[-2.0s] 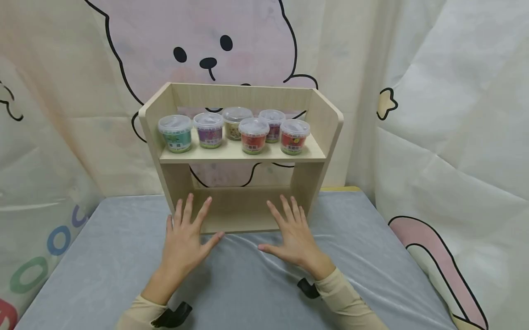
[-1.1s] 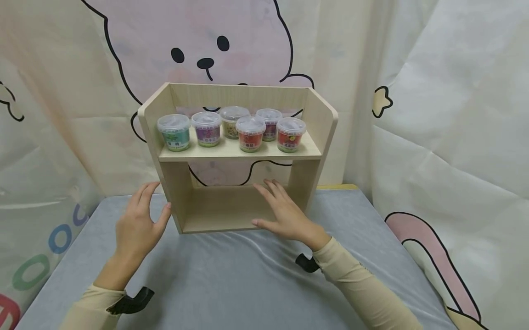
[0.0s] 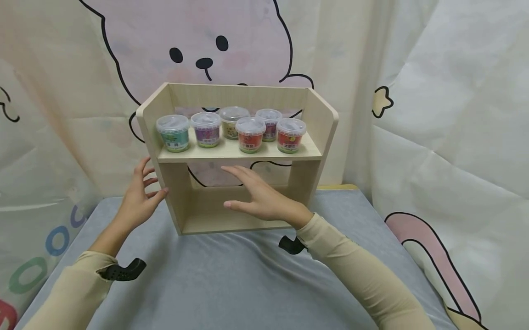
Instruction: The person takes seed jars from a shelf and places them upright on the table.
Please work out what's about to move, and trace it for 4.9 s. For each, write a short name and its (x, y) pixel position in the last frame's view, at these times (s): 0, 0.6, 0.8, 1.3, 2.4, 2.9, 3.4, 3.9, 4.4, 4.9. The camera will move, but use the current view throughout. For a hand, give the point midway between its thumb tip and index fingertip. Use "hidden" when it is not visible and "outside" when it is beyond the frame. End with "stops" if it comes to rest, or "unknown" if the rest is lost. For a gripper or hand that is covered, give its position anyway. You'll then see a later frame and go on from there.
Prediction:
teal-label seed jar: (174, 133) (174, 133) (174, 133) (174, 132) (172, 136) (177, 137) (184, 144) (191, 164) (193, 191) (193, 218)
right hand: (225, 186) (200, 153) (193, 140) (180, 124) (175, 126) (181, 128) (190, 135) (198, 156) (199, 189) (199, 217)

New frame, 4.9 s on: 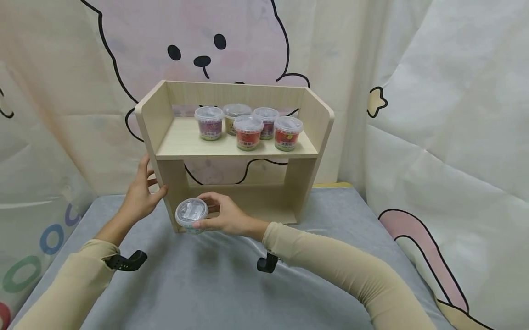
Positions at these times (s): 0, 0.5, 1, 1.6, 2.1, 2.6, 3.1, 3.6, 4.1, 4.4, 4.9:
teal-label seed jar: (192, 214) (189, 224) (188, 239) (188, 246) stops
right hand: (197, 214) (195, 223) (193, 237) (193, 245) (196, 240) (205, 222) (203, 190) (202, 161) (203, 135) (206, 125) (212, 114)

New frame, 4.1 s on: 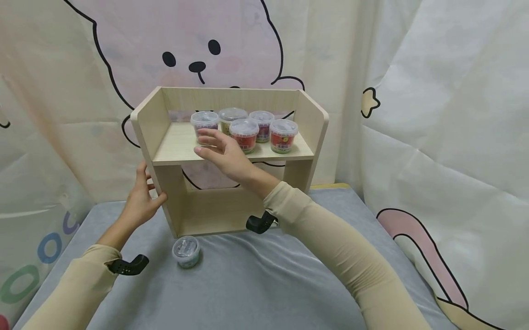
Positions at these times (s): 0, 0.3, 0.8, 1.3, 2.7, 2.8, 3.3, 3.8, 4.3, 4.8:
purple-label seed jar: (205, 127) (205, 127) (204, 126) (198, 127) (190, 135) (189, 136) (189, 142) (188, 151) (194, 164) (201, 181)
right hand: (199, 140) (202, 130) (208, 119) (206, 116) (194, 125) (193, 126) (192, 131) (194, 142) (201, 155) (208, 176)

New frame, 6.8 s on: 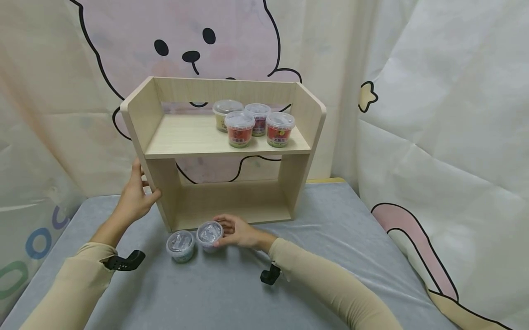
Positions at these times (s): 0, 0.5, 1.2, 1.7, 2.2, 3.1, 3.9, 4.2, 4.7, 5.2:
right hand: (215, 234) (215, 239) (216, 235) (222, 220) (225, 209) (240, 177) (259, 134) (256, 121) (249, 118) (244, 117)

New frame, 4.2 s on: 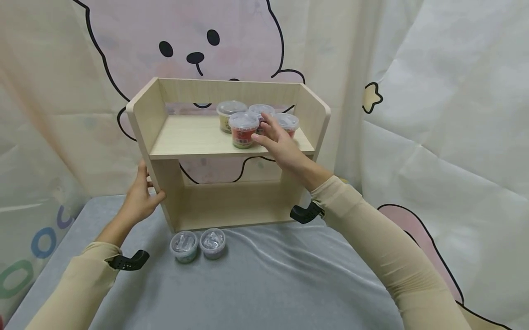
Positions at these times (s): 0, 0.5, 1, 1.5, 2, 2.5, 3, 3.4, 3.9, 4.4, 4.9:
red-label seed jar: (244, 130) (243, 130) (242, 130) (240, 133) (244, 136) (250, 146) (252, 165) (252, 182) (248, 204) (243, 224) (241, 234)
right hand: (260, 122) (253, 119) (248, 118) (246, 121) (251, 125) (258, 137) (260, 156) (257, 175) (254, 201) (249, 222) (248, 232)

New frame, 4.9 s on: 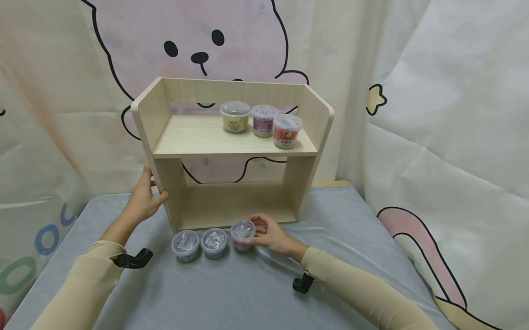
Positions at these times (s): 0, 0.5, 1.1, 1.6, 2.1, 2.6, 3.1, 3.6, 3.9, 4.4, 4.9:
right hand: (249, 232) (247, 237) (248, 237) (257, 230) (263, 223) (275, 201) (289, 173) (308, 143) (308, 126) (298, 119) (290, 123)

